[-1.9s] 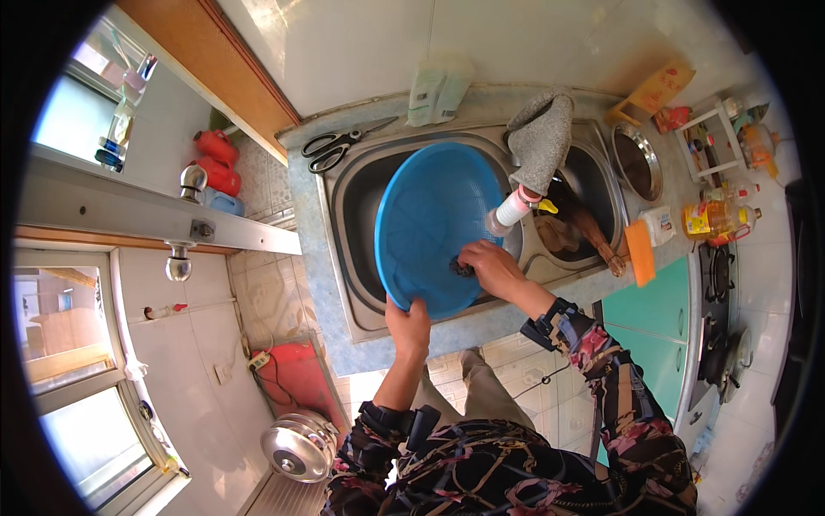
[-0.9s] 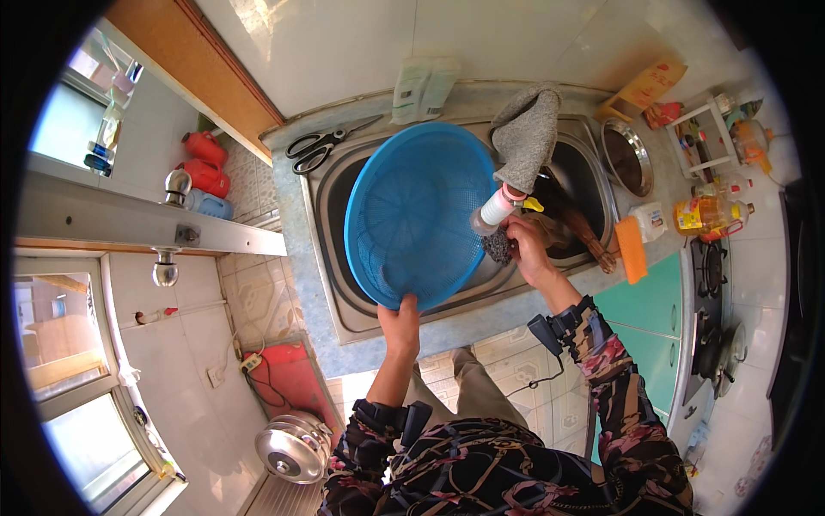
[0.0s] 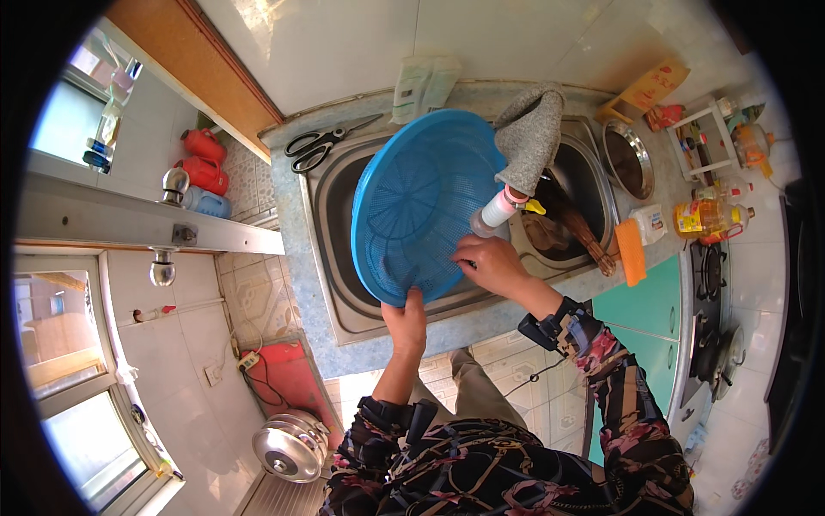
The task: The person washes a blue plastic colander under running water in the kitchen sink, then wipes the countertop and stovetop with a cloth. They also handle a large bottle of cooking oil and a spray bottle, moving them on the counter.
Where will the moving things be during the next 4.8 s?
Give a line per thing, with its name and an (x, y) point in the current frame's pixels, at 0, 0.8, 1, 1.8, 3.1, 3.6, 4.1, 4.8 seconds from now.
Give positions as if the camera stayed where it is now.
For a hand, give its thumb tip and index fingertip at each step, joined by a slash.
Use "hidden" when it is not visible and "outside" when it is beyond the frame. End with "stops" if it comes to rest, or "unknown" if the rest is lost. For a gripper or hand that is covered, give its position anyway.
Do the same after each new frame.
blue plastic colander: (427, 206) (415, 214) (406, 216) (407, 227) (377, 226) (386, 230) (375, 225) (389, 228)
steel wool scrubber: (469, 264) (487, 250) (507, 247) hidden hidden hidden (431, 244) (414, 216)
left hand: (413, 288)/(408, 276) (408, 291)/(397, 277) (405, 293)/(395, 278) (405, 309)/(402, 291) (372, 313)/(365, 300) (375, 327)/(375, 318) (366, 324)/(366, 315) (375, 328)/(374, 319)
right hand: (464, 263)/(458, 258) (465, 224)/(464, 218) (490, 216)/(489, 213) (530, 170)/(525, 175) (477, 254)/(477, 254) (419, 232)/(411, 211) (418, 246)/(418, 237) (410, 212)/(413, 210)

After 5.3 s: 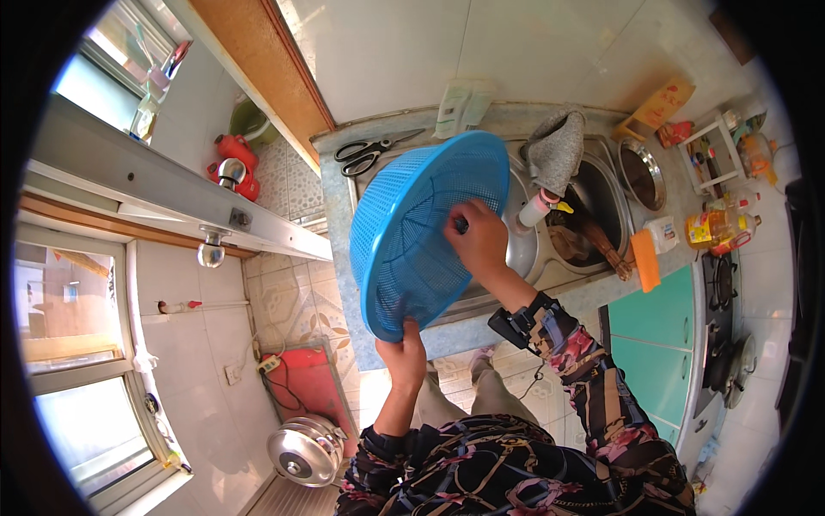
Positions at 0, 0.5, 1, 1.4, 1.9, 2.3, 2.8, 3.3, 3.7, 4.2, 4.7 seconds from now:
blue plastic colander: (423, 230) (384, 226) (376, 226) (398, 221) (411, 222) (427, 219) (440, 218) (425, 225) (429, 225) (463, 286) (471, 310)
steel wool scrubber: (460, 224) (483, 271) (512, 286) (503, 293) (511, 300) (517, 296) (524, 292) (531, 288) (556, 288) (558, 302) hidden
left hand: (407, 319)/(406, 310) (390, 314)/(382, 300) (392, 313)/(378, 293) (410, 315)/(400, 291) (415, 317)/(408, 293) (434, 318)/(434, 292) (439, 318)/(437, 290) (419, 299)/(414, 277) (409, 297)/(402, 277) (380, 314)/(382, 294) (366, 317)/(367, 294)
right hand: (453, 222)/(456, 220) (466, 240)/(458, 239) (503, 258)/(490, 255) (488, 256)/(478, 246) (500, 252)/(492, 243) (492, 275)/(473, 269) (507, 270)/(484, 258) (521, 251)/(516, 237) (542, 253)/(541, 229) (539, 254)/(549, 222) (537, 264)/(539, 230)

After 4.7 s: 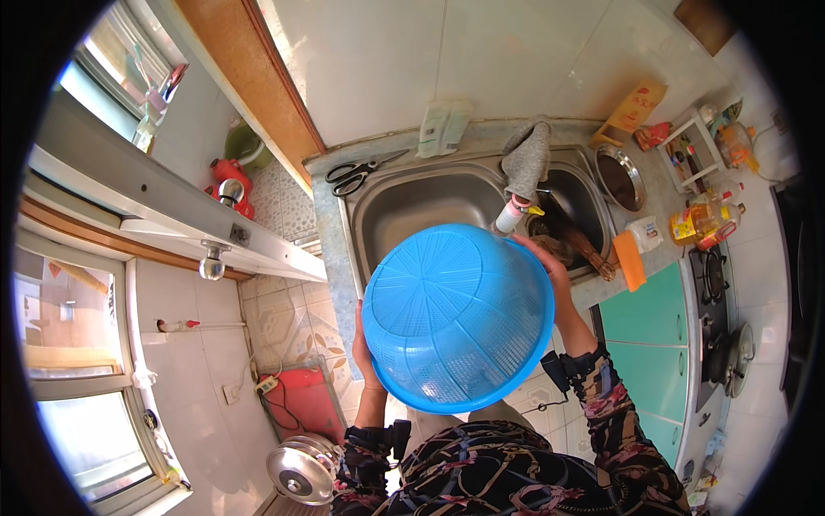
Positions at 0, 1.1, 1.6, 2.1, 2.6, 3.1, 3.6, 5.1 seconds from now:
blue plastic colander: (458, 316) (345, 260) (341, 263) (348, 252) (384, 224) (376, 209) (388, 249) (435, 249)
steel wool scrubber: hidden hidden hidden (490, 278) (498, 297) (491, 303) (505, 302) (593, 419)
left hand: (358, 328)/(360, 308) (365, 331)/(353, 320) (361, 335)/(349, 325) (362, 325)/(354, 315) (364, 298)/(349, 282) (361, 289)/(358, 277) (376, 310)/(370, 296) (602, 381)/(599, 365)
right hand: (516, 267)/(517, 235) (492, 262)/(487, 253) (495, 266)/(481, 253) (479, 267)/(467, 243) (492, 284)/(489, 248) (484, 288)/(486, 255) (501, 275)/(511, 244) (600, 401)/(600, 376)

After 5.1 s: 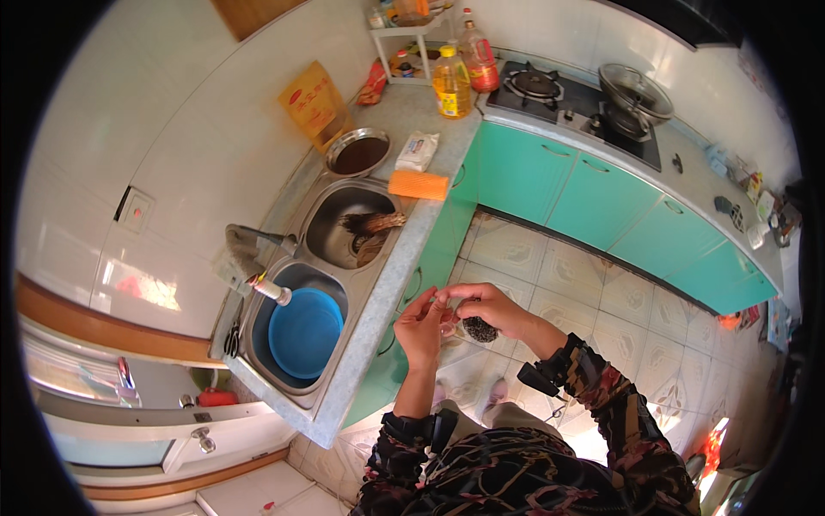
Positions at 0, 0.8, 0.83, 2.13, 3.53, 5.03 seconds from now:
steel wool scrubber: (480, 326) (351, 311) (351, 310) hidden hidden hidden
left hand: (442, 296)/(434, 288) (307, 345)/(314, 342) (305, 347)/(312, 345) (558, 350)/(574, 353) (707, 372)/(705, 376) unknown
right hand: (458, 311)/(438, 294) (337, 306)/(336, 303) (335, 304)/(336, 299) (568, 366)/(578, 353) (670, 515)/outside unknown

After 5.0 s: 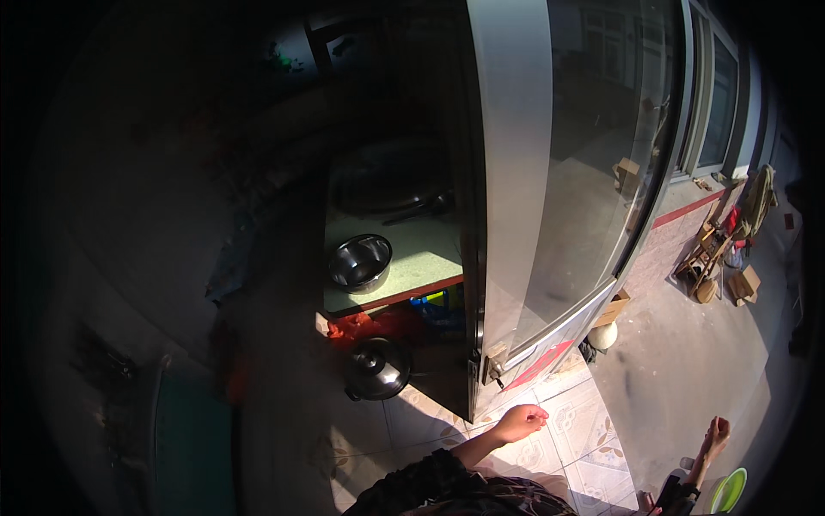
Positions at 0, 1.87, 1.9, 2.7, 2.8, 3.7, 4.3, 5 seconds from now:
left hand: (540, 419)/(545, 417) (665, 277)/(663, 276) (665, 276)/(662, 276) (669, 285)/(666, 285) (671, 286)/(668, 286) (678, 301)/(676, 303) (679, 302)/(677, 304) (685, 305)/(682, 305)
right hand: (718, 417)/(714, 423) (737, 307)/(742, 303) (737, 304)/(741, 303) (739, 314)/(744, 303) (740, 311)/(745, 301) (768, 259)/(781, 245) (777, 266)/(790, 254) (773, 264)/(783, 252)

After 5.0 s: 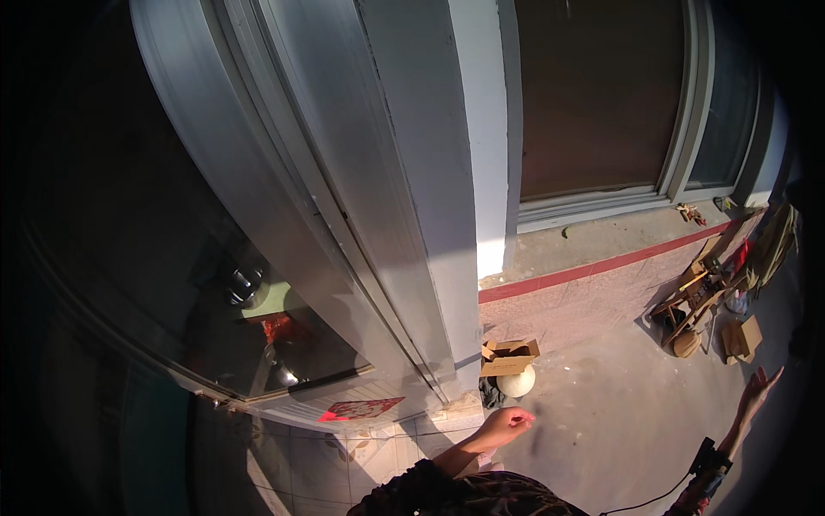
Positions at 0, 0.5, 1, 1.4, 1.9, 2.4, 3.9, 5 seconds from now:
left hand: (529, 423)/(532, 419) (535, 441)/(535, 434) (506, 454)/(505, 450) (459, 454)/(462, 448) (370, 470)/(377, 465) (352, 476)/(358, 471) (254, 511)/(258, 508) outside
right hand: (756, 379)/(778, 366) (740, 363)/(757, 348) (723, 359)/(738, 339) (700, 350)/(715, 327) (663, 328)/(696, 292) (669, 298)/(708, 261) (423, 418)/(422, 415) (271, 424)/(272, 409)

